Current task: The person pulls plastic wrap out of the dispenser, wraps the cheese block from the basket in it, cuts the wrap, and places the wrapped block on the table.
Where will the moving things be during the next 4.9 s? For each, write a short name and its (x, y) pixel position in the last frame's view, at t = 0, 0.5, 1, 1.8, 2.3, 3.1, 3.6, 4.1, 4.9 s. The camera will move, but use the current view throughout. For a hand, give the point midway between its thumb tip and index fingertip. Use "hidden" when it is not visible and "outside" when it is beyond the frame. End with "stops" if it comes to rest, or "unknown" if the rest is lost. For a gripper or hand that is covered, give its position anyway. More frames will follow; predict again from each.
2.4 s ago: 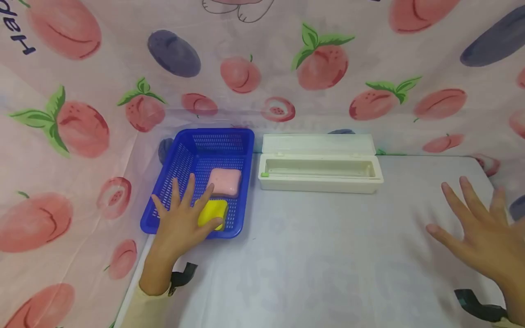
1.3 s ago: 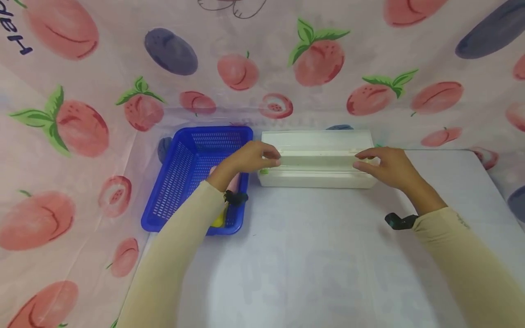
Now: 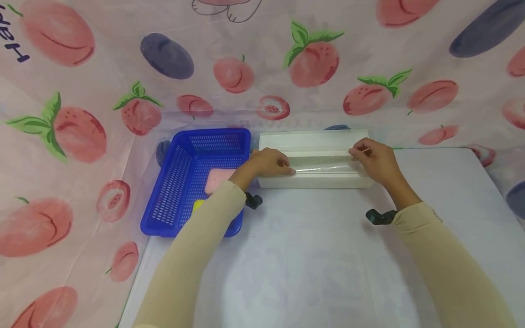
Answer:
clear plastic wrap sheet: (323, 167) (320, 163) (320, 159) (319, 151) (320, 149) (320, 144) (318, 147) (320, 144) (322, 139)
left hand: (292, 171) (287, 161) (284, 155) (279, 140) (279, 134) (279, 126) (279, 132) (280, 126) (279, 117)
right hand: (352, 151) (353, 146) (359, 149) (362, 130) (367, 126) (370, 117) (362, 120) (364, 118) (374, 109)

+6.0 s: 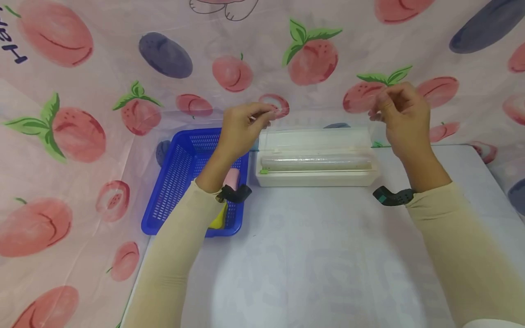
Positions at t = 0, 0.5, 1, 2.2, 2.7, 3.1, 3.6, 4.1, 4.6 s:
clear plastic wrap sheet: (321, 135) (320, 136) (325, 130) (325, 125) (325, 126) (325, 128) (326, 126) (326, 116) hidden
left hand: (276, 114) (274, 112) (282, 100) (281, 96) (279, 97) (281, 105) (280, 99) (275, 80) unknown
right hand: (374, 99) (376, 98) (391, 89) (387, 85) (387, 86) (386, 91) (396, 85) (402, 68) unknown

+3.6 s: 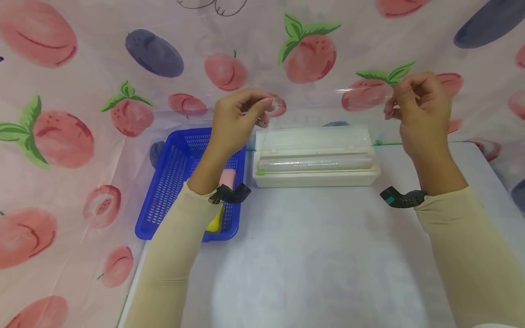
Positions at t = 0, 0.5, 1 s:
clear plastic wrap sheet: (323, 128) (324, 117) hidden
left hand: (274, 100) (270, 79) unknown
right hand: (398, 84) (405, 66) unknown

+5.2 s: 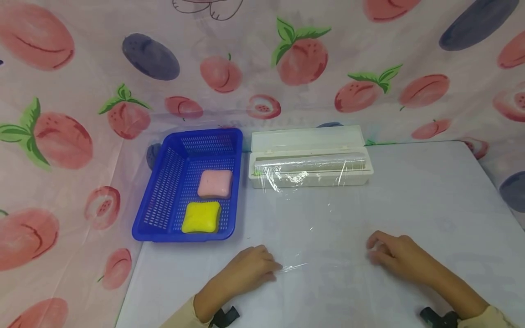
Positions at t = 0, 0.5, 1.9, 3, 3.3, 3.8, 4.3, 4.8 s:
yellow cheese block: (201, 218) (201, 218) (201, 218) (201, 218) (200, 218) (196, 212) (201, 200) (269, 215)
left hand: (279, 272) (273, 265) (231, 221) (198, 208) (193, 211) (185, 205) (187, 195) (253, 202)

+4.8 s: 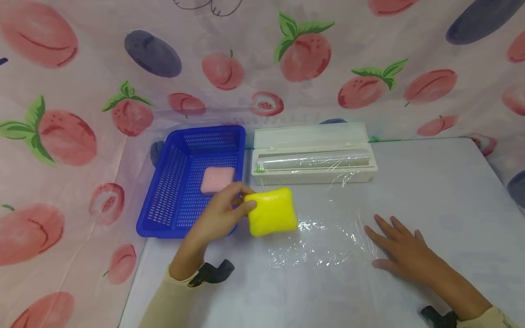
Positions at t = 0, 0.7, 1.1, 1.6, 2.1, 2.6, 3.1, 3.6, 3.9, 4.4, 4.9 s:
yellow cheese block: (272, 211) (316, 225) (318, 230) (314, 227) stops
left hand: (256, 199) (304, 215) (307, 218) (296, 247) (284, 266) (282, 263) (280, 257) (275, 245) (273, 237) (273, 233) (282, 235)
right hand: (367, 246) (367, 247) (368, 246) (373, 244) (372, 246) (372, 253) (361, 251) (367, 248) (367, 243) (363, 234) (342, 245)

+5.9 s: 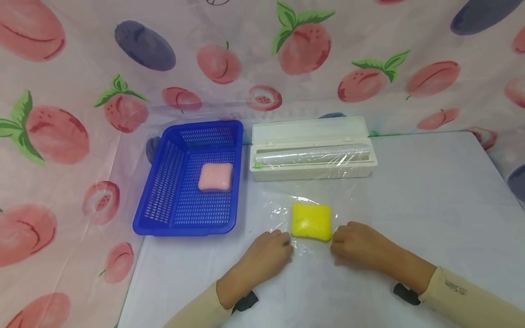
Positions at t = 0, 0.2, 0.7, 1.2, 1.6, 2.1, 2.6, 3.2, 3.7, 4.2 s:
yellow cheese block: (312, 221) (312, 221) (312, 221) (312, 220) (312, 221) (312, 220) (313, 219) (316, 205) (314, 189) (313, 186)
clear plastic wrap sheet: (313, 210) (313, 211) (313, 208) (314, 205) (313, 206) (314, 205) (315, 203) (316, 193) (314, 183) (313, 181)
left hand: (291, 254) (289, 254) (290, 239) (295, 223) (296, 225) (300, 232) (302, 237) (302, 205) (300, 184) (302, 181)
right hand: (335, 254) (338, 255) (340, 240) (334, 228) (334, 228) (330, 233) (328, 228) (328, 206) (324, 182) (321, 179)

